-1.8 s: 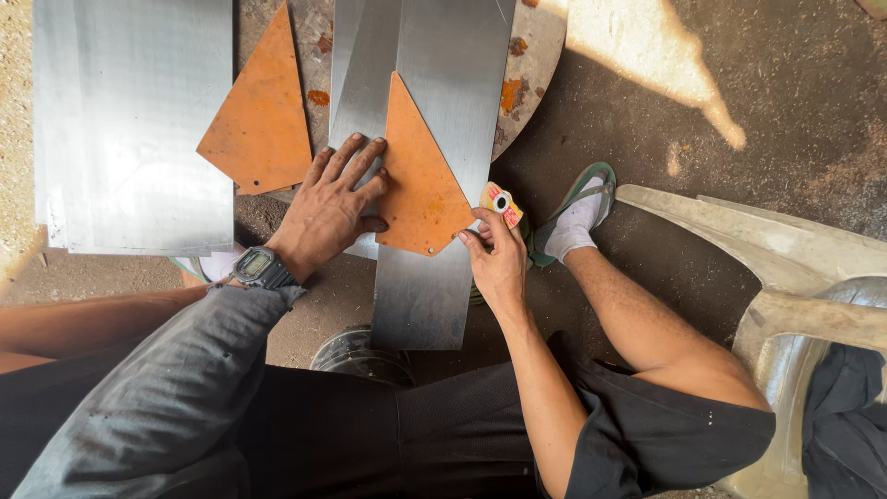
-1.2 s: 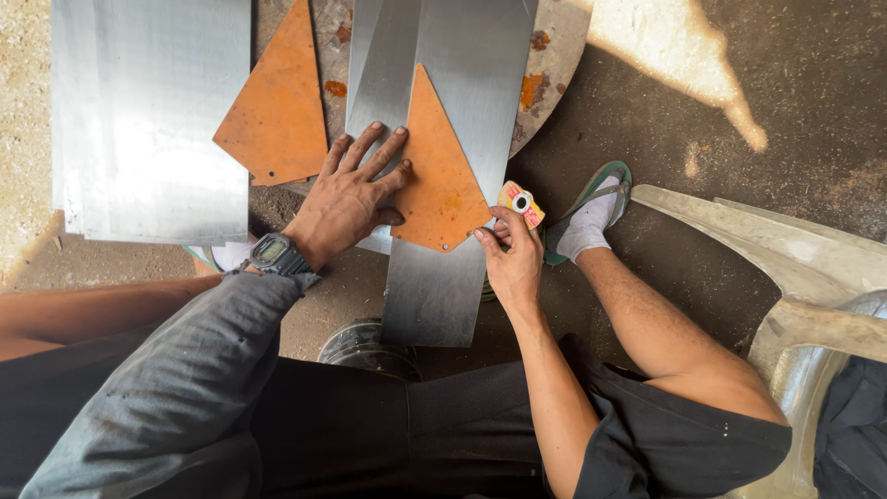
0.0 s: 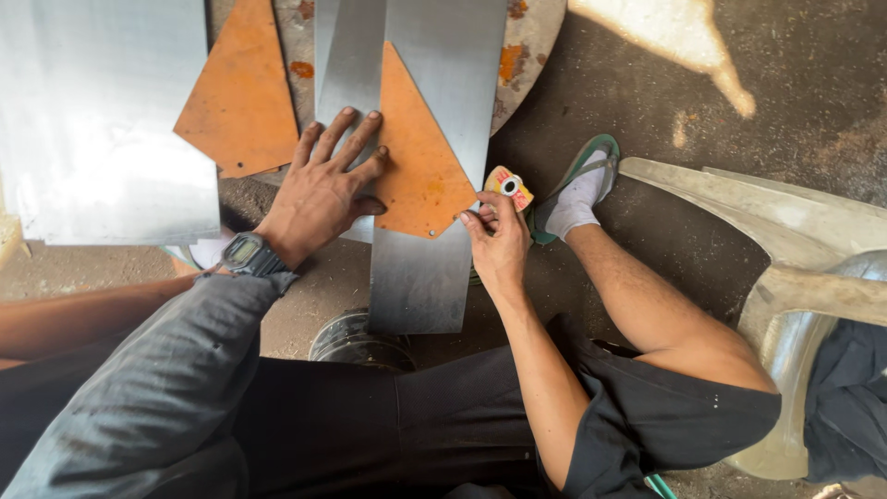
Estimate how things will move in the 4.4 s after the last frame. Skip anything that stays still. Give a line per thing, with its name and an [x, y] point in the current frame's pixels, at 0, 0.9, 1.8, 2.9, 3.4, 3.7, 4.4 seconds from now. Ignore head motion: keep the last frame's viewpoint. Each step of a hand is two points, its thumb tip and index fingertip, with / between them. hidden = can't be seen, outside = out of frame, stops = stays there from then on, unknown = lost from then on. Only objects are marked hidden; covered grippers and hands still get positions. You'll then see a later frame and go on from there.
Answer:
yellow and red scribing blade: [509, 187] [507, 187] [515, 187] [509, 186] [498, 186] [473, 205] [414, 247]
right hand: [463, 213]/[479, 196] [461, 213]/[476, 196] [463, 211]/[484, 194] [463, 213]/[479, 198] [474, 205]/[473, 191] [417, 252]/[411, 227] [429, 256]/[422, 244]

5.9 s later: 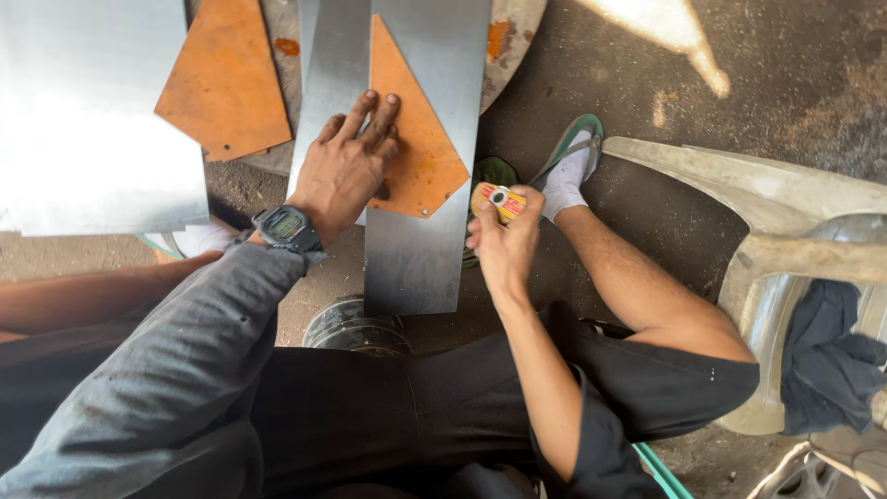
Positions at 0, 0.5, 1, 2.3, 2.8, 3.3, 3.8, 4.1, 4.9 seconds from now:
large orange kite-shaped template: [410, 132] [409, 129] [408, 132] [411, 131] [379, 126] [342, 149] [341, 139] [338, 137] outside
yellow and red scribing blade: [499, 200] [478, 197] [480, 207] [486, 192] [513, 221] hidden hidden hidden hidden
long narrow steel sheet: [434, 75] [434, 75] [434, 75] [434, 75] [434, 75] [427, 71] [424, 38] [421, 28] [428, 34]
left hand: [377, 190]/[391, 139] [379, 192]/[389, 139] [379, 191]/[391, 138] [377, 187]/[393, 139] [327, 167]/[359, 138] [316, 181]/[322, 149] [293, 182]/[328, 138] [327, 185]/[298, 136] [115, 8]/outside
right hand: [486, 203]/[507, 192] [460, 197]/[483, 190] [461, 207]/[484, 198] [469, 192]/[491, 182] [504, 225]/[508, 211] [471, 222]/[455, 228] [470, 173]/[456, 185] [453, 219]/[444, 227] [470, 221]/[456, 227]

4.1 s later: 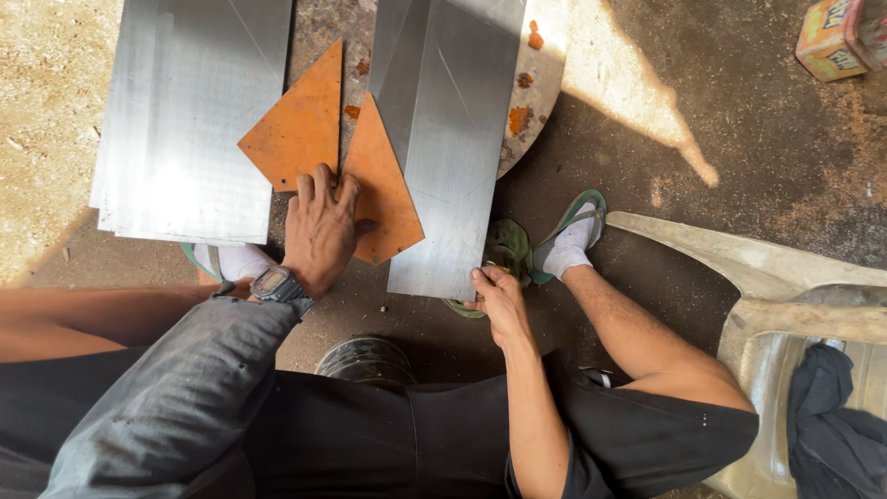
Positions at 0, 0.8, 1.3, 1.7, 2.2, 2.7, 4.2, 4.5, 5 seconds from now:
large orange kite-shaped template: [380, 190] [281, 76] [327, 86] stops
small orange kite-shaped template: [299, 128] [299, 128] [321, 156] [344, 176] [478, 234] stops
long narrow steel sheet: [459, 109] [464, 114] [464, 116] [470, 120] [462, 122] [464, 134] stops
left hand: [368, 227]/[350, 186] [234, 86]/[233, 78] [312, 178]/[262, 135] [282, 180]/[273, 159] [420, 239]/[438, 217] [440, 256]/[461, 219] [436, 263]/[451, 230] stops
right hand: [474, 267]/[464, 274] [488, 270]/[475, 275] [490, 265]/[479, 269] [493, 262]/[481, 266] [496, 270]/[490, 262] [474, 287]/[492, 261] [481, 280]/[492, 267] stops

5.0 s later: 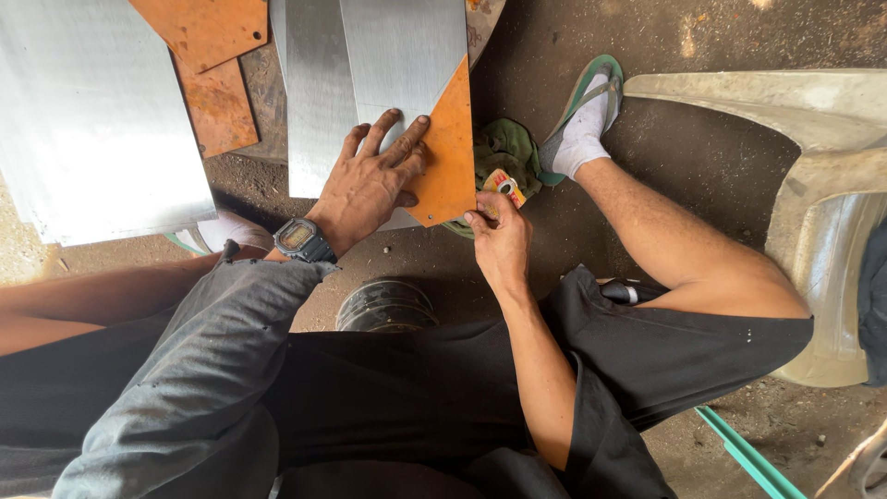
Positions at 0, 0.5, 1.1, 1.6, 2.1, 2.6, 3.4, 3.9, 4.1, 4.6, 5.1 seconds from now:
yellow and red scribing blade: [504, 187] [505, 189] [504, 189] [512, 193] [505, 190] [506, 190] [514, 174] [465, 235] [462, 236] [469, 198] [477, 156]
right hand: [468, 213]/[477, 196] [467, 213]/[477, 197] [467, 212]/[475, 198] [468, 214]/[480, 201] [469, 212]/[476, 202] [468, 213]/[476, 201] [518, 197]/[517, 165] [491, 240]/[479, 230] [485, 241]/[477, 230] [491, 211]/[489, 204] [484, 167]/[466, 99]

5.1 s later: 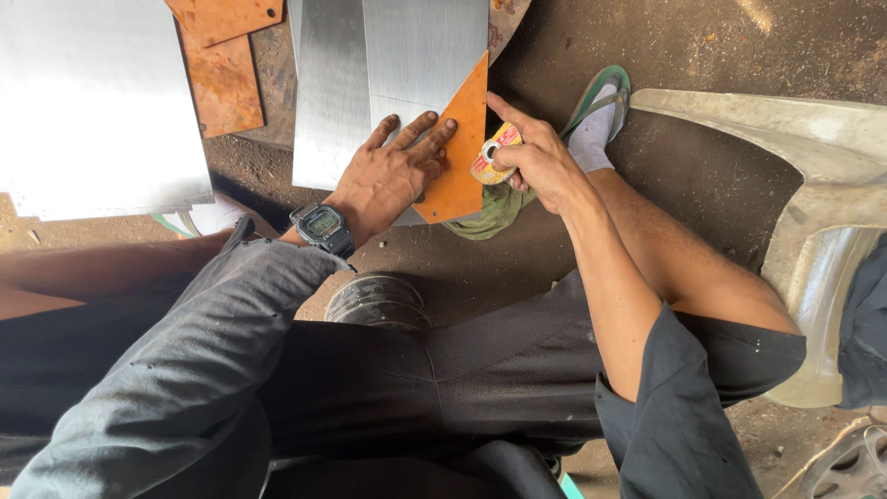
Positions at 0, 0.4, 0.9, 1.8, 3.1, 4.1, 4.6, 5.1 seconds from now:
yellow and red scribing blade: [495, 152] [495, 148] [496, 146] [451, 237] [431, 241] [402, 214] [447, 247] [423, 138]
left hand: [417, 190]/[436, 171] [415, 190]/[440, 164] [416, 192]/[443, 163] [415, 190]/[444, 163] [414, 181]/[439, 168] [405, 182]/[439, 174] [411, 179]/[428, 174] [443, 213]/[439, 182]
right hand: [501, 164]/[488, 96] [501, 154]/[486, 97] [496, 152]/[491, 95] [461, 243]/[471, 242] [449, 257]/[447, 243] [418, 234]/[416, 230] [463, 267]/[465, 259] [448, 137]/[430, 128]

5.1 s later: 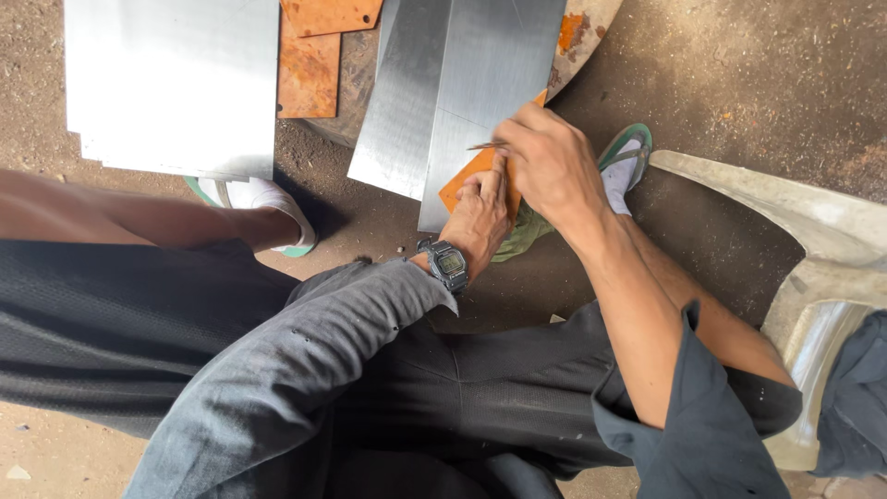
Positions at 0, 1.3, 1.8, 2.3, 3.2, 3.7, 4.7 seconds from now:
small orange kite-shaped template: [489, 173] [506, 163] [507, 172] [508, 170] [510, 146] [513, 147] [490, 171]
yellow and red scribing blade: [486, 146] [603, 105] [531, 229] [531, 227] [443, 187] [443, 189] [485, 143]
left hand: [479, 220]/[479, 190] [476, 204]/[491, 173] [481, 205]/[483, 188] [476, 206]/[484, 187] [483, 237]/[496, 211] [483, 235]/[489, 212] [476, 216]/[478, 178]
right hand: [509, 148]/[495, 137] [601, 127]/[610, 88] [537, 237]/[529, 203] [535, 234]/[526, 205] [469, 177]/[458, 177] [463, 181]/[460, 182] [508, 135]/[491, 140]

